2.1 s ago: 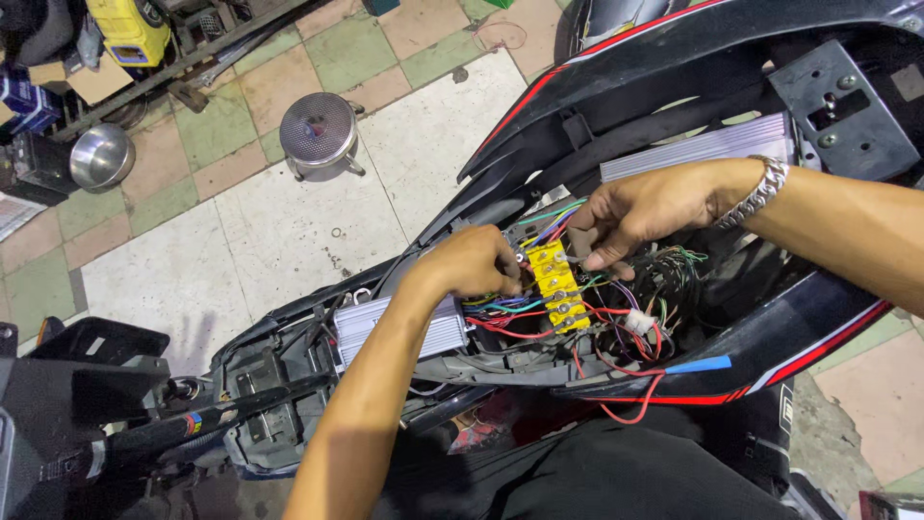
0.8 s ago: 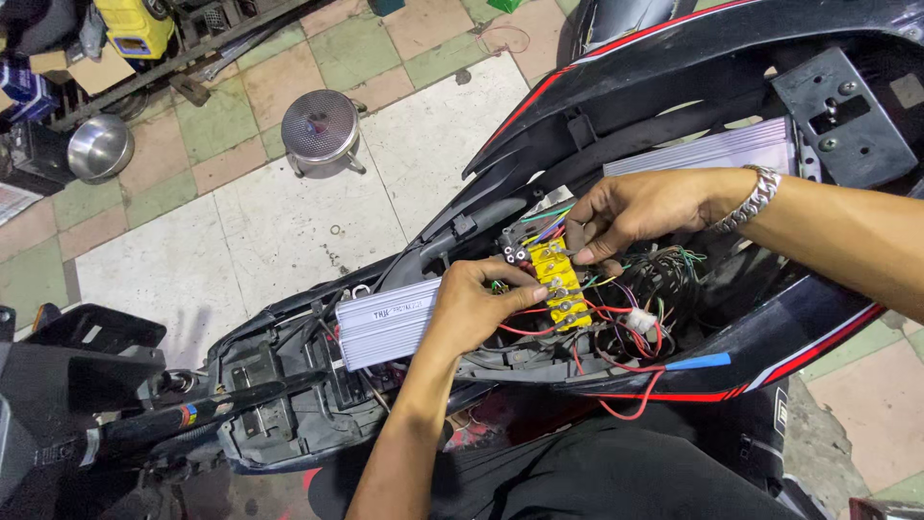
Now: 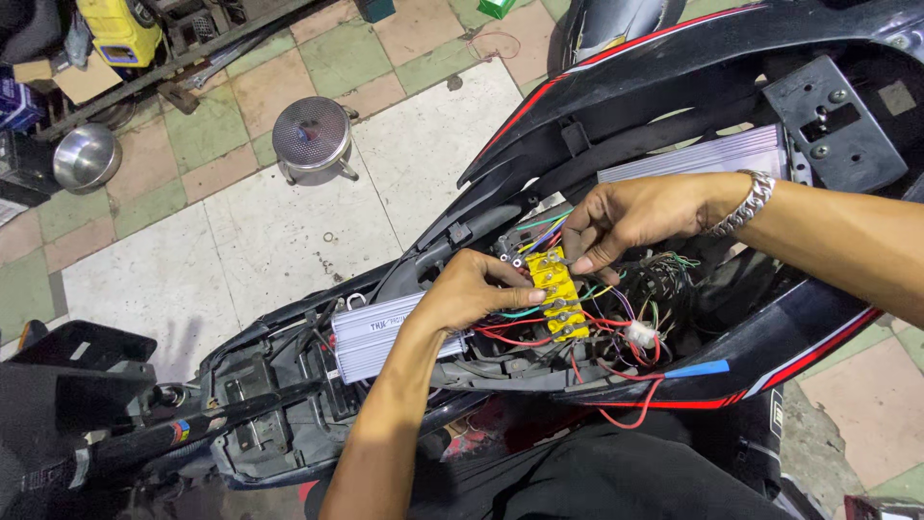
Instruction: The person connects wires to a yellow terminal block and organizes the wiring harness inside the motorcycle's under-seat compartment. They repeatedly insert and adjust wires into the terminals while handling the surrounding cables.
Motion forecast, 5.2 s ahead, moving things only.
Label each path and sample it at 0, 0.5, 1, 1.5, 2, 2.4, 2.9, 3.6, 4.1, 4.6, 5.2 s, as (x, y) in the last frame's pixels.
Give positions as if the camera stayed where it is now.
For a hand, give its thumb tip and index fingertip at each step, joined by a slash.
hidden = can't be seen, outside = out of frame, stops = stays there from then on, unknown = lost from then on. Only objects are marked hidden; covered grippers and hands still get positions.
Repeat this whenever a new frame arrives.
left hand: (538, 301)/(528, 290) (530, 290)/(528, 284) (539, 297)/(534, 291) (534, 291)/(531, 291) (535, 297)/(529, 295) (462, 303)/(479, 276) (476, 359)/(484, 328) (481, 310)/(483, 294) (563, 290)/(555, 277) (555, 294)/(555, 279) (558, 294)/(570, 271)
right hand: (580, 276)/(586, 282) (579, 269)/(586, 274) (581, 276)/(576, 282) (573, 287)/(579, 286) (568, 291)/(537, 281) (559, 290)/(531, 279) (557, 288)/(532, 273) (557, 289)/(529, 275) (566, 295)/(541, 280) (573, 291)/(537, 274) (582, 287)/(540, 273)

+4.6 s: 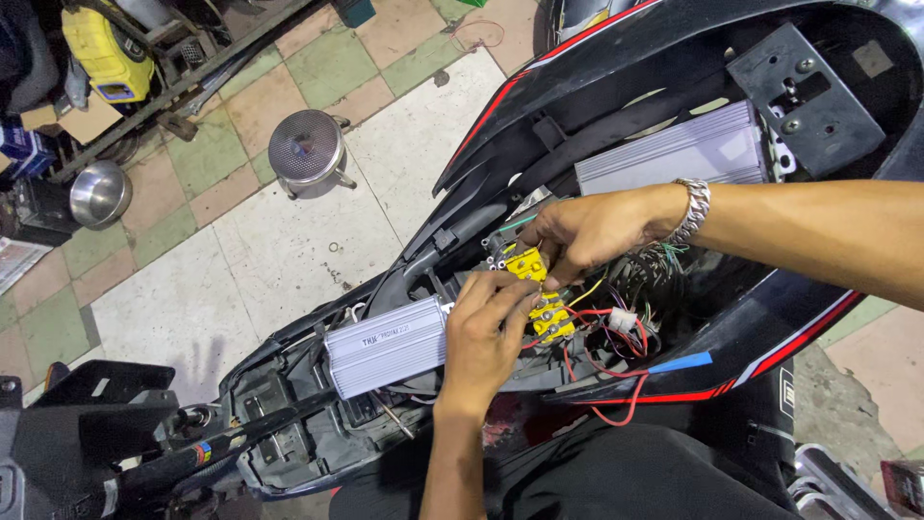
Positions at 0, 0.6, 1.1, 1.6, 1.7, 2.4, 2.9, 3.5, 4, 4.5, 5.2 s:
left hand: (537, 299)/(534, 284) (538, 300)/(547, 276) (531, 292)/(529, 280) (537, 289)/(523, 291) (541, 289)/(529, 285) (539, 281)/(531, 285) (540, 283)/(530, 285) (540, 280)/(528, 288) (540, 278)/(530, 286) (525, 285)/(519, 283) (529, 292)/(524, 294)
right hand: (556, 293)/(521, 278) (565, 288)/(524, 276) (564, 289)/(530, 281) (557, 290)/(531, 278) (559, 291)/(531, 280) (559, 290)/(524, 277) (558, 290)/(526, 276) (559, 290)/(521, 276) (560, 290)/(524, 277) (559, 285)/(519, 262) (561, 254)/(559, 257)

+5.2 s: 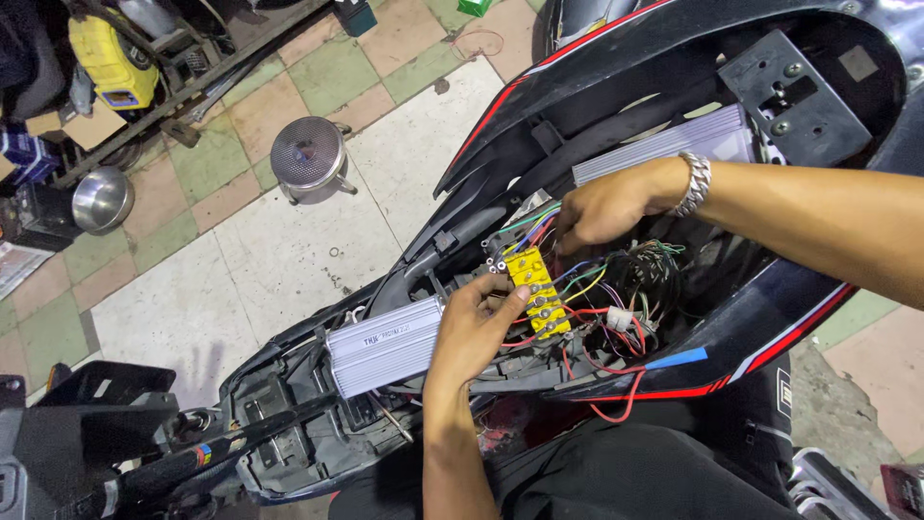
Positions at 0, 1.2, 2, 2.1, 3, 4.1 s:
thin wire with ring terminal: (554, 246) (556, 217) (553, 256) (555, 259) (558, 244) hidden
right hand: (559, 255)/(557, 258) (570, 229)/(567, 219) (574, 257)/(518, 236) (578, 258)/(518, 230) (573, 284)/(559, 277) (562, 284)/(532, 267)

